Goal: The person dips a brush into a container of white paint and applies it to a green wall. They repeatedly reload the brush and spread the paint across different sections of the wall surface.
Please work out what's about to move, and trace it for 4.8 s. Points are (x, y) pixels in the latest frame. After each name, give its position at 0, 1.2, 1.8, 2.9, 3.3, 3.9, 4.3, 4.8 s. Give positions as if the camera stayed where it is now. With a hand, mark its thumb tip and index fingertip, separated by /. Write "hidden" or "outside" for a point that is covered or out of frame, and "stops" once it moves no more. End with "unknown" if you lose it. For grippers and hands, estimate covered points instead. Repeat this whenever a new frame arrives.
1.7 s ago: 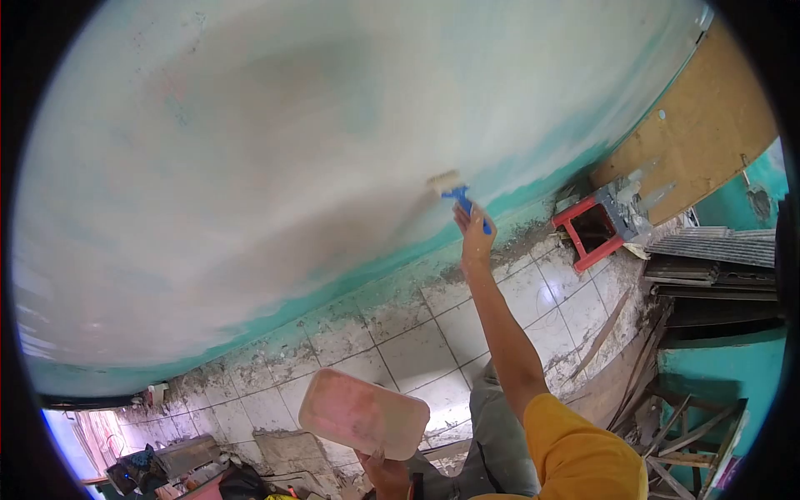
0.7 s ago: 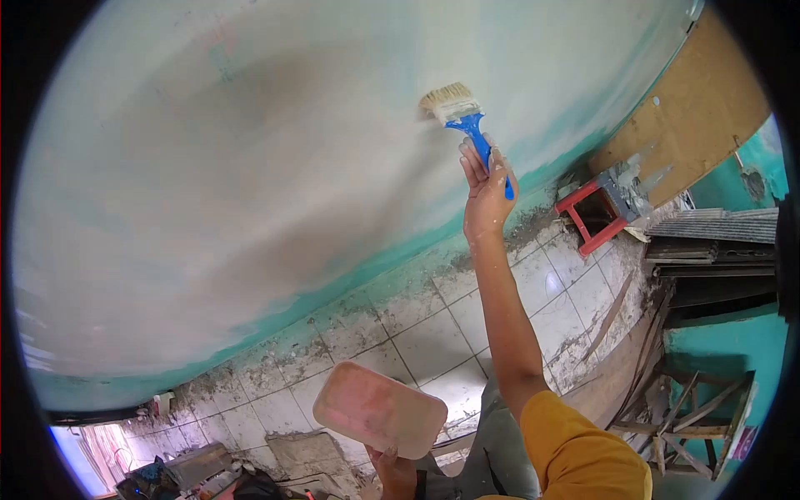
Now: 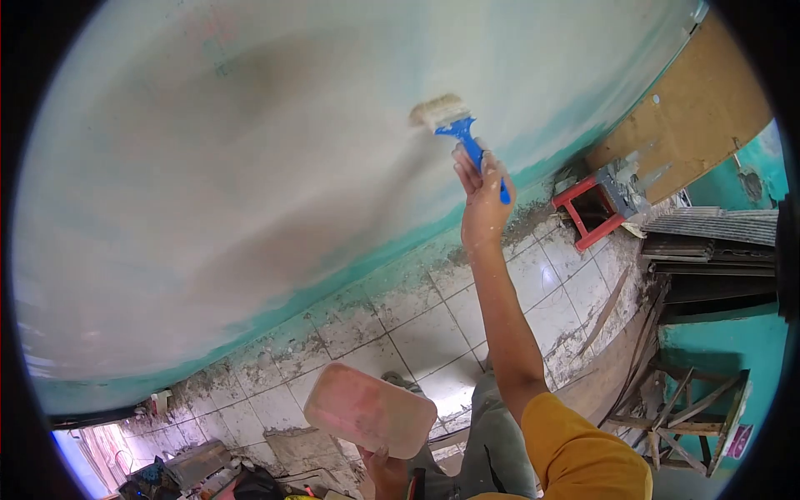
blue-handled paintbrush: (461, 132) (442, 200) (438, 171) (712, 290) (730, 306) (721, 246) (726, 198) (700, 144)
pink plastic paint container: (370, 410) (343, 424) (334, 431) (633, 301) (670, 268) (641, 181) (653, 153) (652, 141)
left hand: (383, 450)/(362, 413) (361, 462)/(337, 432) (347, 469)/(332, 437) (653, 374)/(604, 331) (688, 344)/(646, 305) (677, 283)/(618, 225) (682, 220)/(635, 177) (682, 187)/(643, 170)
right hand: (491, 156)/(476, 144) (465, 211)/(456, 201) (461, 196)/(450, 184) (734, 288)/(716, 294) (743, 287)/(734, 292) (738, 228)/(726, 240) (741, 185)/(732, 197) (712, 137)/(706, 145)

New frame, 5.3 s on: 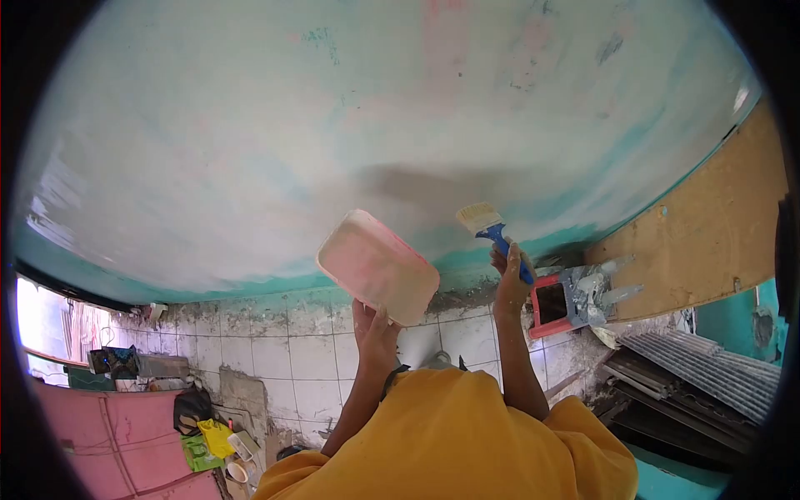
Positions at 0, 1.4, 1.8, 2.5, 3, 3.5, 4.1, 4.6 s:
blue-handled paintbrush: (494, 235) (447, 226) (460, 171) (440, 181) (423, 183) (422, 215) (408, 210) (408, 132)
pink plastic paint container: (378, 267) (306, 230) (306, 235) (295, 257) (273, 302) (253, 310) (233, 291) (243, 285)
left hand: (384, 306)/(371, 283) (285, 259)/(298, 238) (287, 265)/(300, 244) (279, 288)/(291, 264) (266, 338)/(269, 310) (250, 345)/(254, 320) (228, 324)/(232, 302) (234, 315)/(242, 292)
right hand: (517, 246)/(507, 239) (460, 238)/(454, 231) (474, 198)/(470, 185) (453, 204)/(453, 191) (438, 194)/(434, 187) (433, 220)/(432, 214) (422, 223)/(420, 215) (425, 166)/(428, 150)

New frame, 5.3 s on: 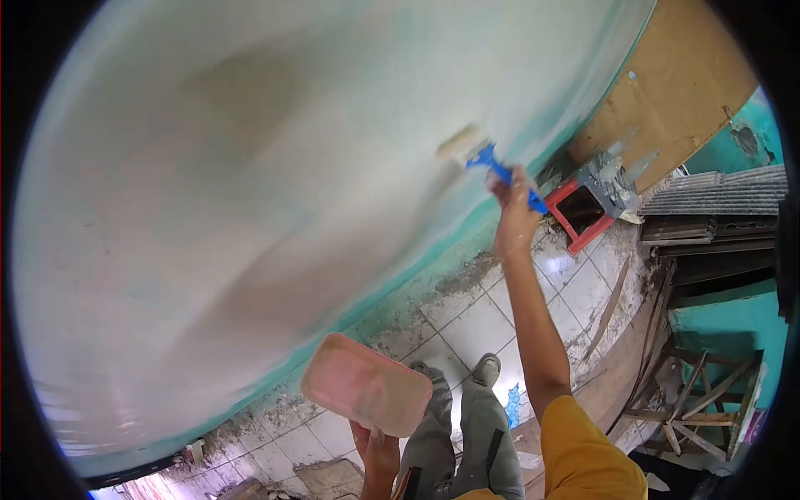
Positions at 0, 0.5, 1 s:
blue-handled paintbrush: (486, 159) (473, 213) (476, 215)
pink plastic paint container: (366, 384) (387, 383) (421, 379)
left hand: (379, 426)/(360, 394) (403, 424)/(378, 393) (437, 419)/(411, 389)
right hand: (515, 173)/(499, 171) (491, 216)/(481, 213) (493, 215)/(483, 213)

